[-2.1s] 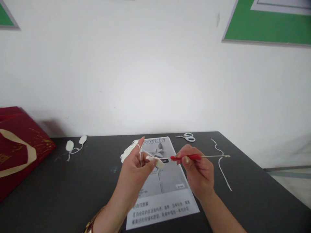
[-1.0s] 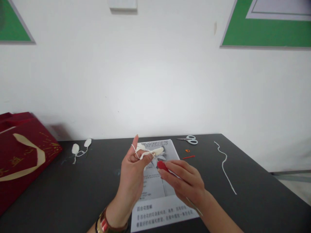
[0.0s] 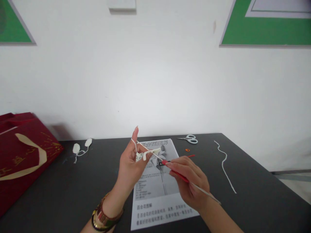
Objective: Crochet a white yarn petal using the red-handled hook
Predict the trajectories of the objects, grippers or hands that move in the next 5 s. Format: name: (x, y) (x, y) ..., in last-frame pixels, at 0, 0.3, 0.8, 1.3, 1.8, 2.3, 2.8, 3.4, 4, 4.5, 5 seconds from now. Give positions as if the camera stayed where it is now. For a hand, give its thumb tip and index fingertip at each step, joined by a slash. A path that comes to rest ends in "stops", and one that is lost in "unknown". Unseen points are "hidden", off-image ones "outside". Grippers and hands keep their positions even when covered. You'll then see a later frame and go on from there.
red-handled crochet hook: (183, 177) (196, 161) (181, 151) (179, 152) (183, 153) (184, 153) (183, 153) (180, 153) (178, 154) stops
white crocheted yarn petal in progress: (154, 153) (159, 161) (163, 156) (163, 157) (164, 159) (163, 161) (162, 163) (162, 158) stops
left hand: (152, 152)/(135, 129) (157, 159)/(148, 134) (159, 156)/(149, 137) (161, 156)/(152, 140) (159, 159)/(150, 139) (154, 159)/(150, 140) (153, 157)/(148, 139) (153, 155)/(145, 137) (158, 157)/(147, 135) (163, 159)/(153, 137) (161, 155)/(148, 136)
right hand: (174, 173)/(168, 167) (186, 160)/(182, 161) (180, 148)/(176, 148) (178, 149)/(174, 150) (182, 149)/(179, 150) (184, 149)/(181, 151) (183, 149)/(180, 151) (180, 149)/(176, 150) (178, 150)/(174, 151) (179, 148)/(175, 150) (176, 149)/(172, 151)

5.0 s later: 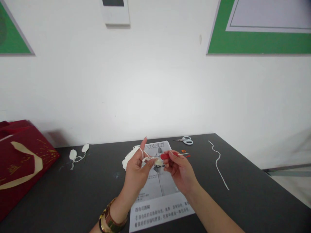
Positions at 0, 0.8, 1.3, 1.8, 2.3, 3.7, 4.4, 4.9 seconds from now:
red-handled crochet hook: (170, 155) (171, 173) (176, 164) (180, 163) (182, 162) (172, 161) (176, 163) (175, 169)
white crocheted yarn petal in progress: (158, 162) (154, 159) (154, 164) (150, 166) (148, 169) (155, 163) (157, 162) (155, 165)
left hand: (156, 157)/(144, 139) (154, 156)/(143, 142) (151, 158)/(148, 140) (148, 159)/(145, 140) (147, 163)/(146, 143) (153, 160)/(132, 136) (155, 158)/(136, 141) (151, 159)/(145, 140)
right hand: (170, 151)/(167, 153) (164, 169)/(158, 163) (168, 163)/(164, 161) (174, 162)/(171, 160) (177, 163)/(173, 161) (169, 159)/(167, 156) (168, 161)/(166, 157) (167, 168)/(163, 164)

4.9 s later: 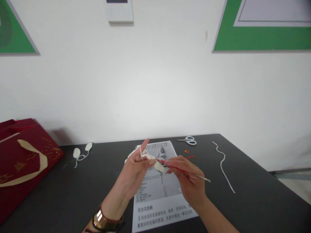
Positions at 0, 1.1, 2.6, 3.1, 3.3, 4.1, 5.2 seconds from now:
red-handled crochet hook: (180, 170) (185, 165) (186, 167) (185, 163) (179, 159) (177, 158) (182, 162)
white crocheted yarn petal in progress: (158, 166) (151, 170) (148, 181) (150, 182) (154, 171) (162, 165) (158, 163)
left hand: (155, 160)/(149, 140) (150, 163)/(145, 137) (149, 175)/(151, 144) (151, 177)/(152, 145) (153, 168)/(150, 143) (157, 161)/(153, 141) (153, 159)/(150, 139)
right hand: (172, 168)/(168, 164) (181, 166)/(177, 164) (184, 169)/(180, 168) (183, 162)/(180, 162) (181, 156)/(178, 156) (176, 155)/(173, 156) (177, 162)/(174, 159)

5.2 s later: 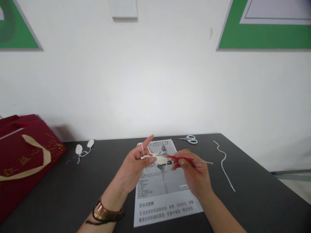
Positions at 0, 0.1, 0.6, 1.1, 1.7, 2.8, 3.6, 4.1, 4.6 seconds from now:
red-handled crochet hook: (185, 159) (186, 158) (188, 158) (184, 155) (177, 155) (178, 156) (175, 155) (175, 155) (180, 157)
white crocheted yarn petal in progress: (160, 160) (160, 160) (159, 168) (160, 170) (162, 160) (162, 169) (162, 161) (162, 161) (164, 171)
left hand: (155, 156)/(152, 137) (154, 157)/(152, 137) (153, 163)/(153, 141) (155, 165)/(158, 147) (160, 158)/(155, 141) (160, 168)/(161, 151) (158, 161)/(157, 144) (157, 160)/(154, 140) (160, 168)/(159, 149)
right hand: (179, 159)/(176, 156) (180, 159)/(177, 156) (185, 158)/(183, 158) (185, 152)/(182, 154) (177, 152)/(173, 152) (180, 152)/(175, 154) (177, 152)/(172, 152) (176, 152)/(172, 152) (182, 152)/(179, 156)

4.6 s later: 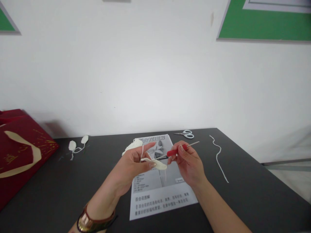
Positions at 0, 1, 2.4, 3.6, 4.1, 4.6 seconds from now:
red-handled crochet hook: (177, 151) (180, 151) (183, 151) (180, 176) (185, 162) (185, 162)
white crocheted yarn petal in progress: (160, 165) (159, 164) (163, 167) (156, 153) (159, 152) (159, 153)
left hand: (156, 162)/(156, 143) (157, 161)/(151, 139) (161, 163)/(155, 142) (153, 153)/(143, 135) stops
right hand: (179, 145)/(176, 150) (181, 147)/(177, 151) (184, 145)/(181, 150) (173, 173)/(166, 168) (177, 160)/(172, 157) (178, 161)/(174, 157)

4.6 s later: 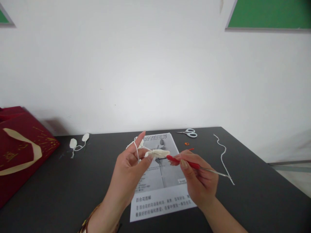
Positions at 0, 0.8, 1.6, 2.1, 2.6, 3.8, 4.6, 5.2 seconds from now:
red-handled crochet hook: (190, 164) (190, 166) (181, 170) (188, 174) (200, 162) (177, 151) (183, 170) (192, 157)
white crocheted yarn petal in progress: (160, 153) (161, 154) (162, 151) (161, 152) (161, 162) (162, 155) (161, 153) (157, 161)
left hand: (155, 152)/(144, 133) (156, 152)/(144, 133) (153, 150)/(145, 133) (152, 152)/(141, 127) (154, 158)/(154, 137) (159, 154)/(153, 135) (157, 151)/(153, 135) (150, 155)/(150, 137)
right hand: (182, 162)/(177, 159) (182, 166)/(178, 160) (175, 175)/(165, 170) (177, 170)/(171, 164) (191, 160)/(186, 160) (177, 147)/(173, 147) (174, 166)/(168, 161) (186, 156)/(182, 153)

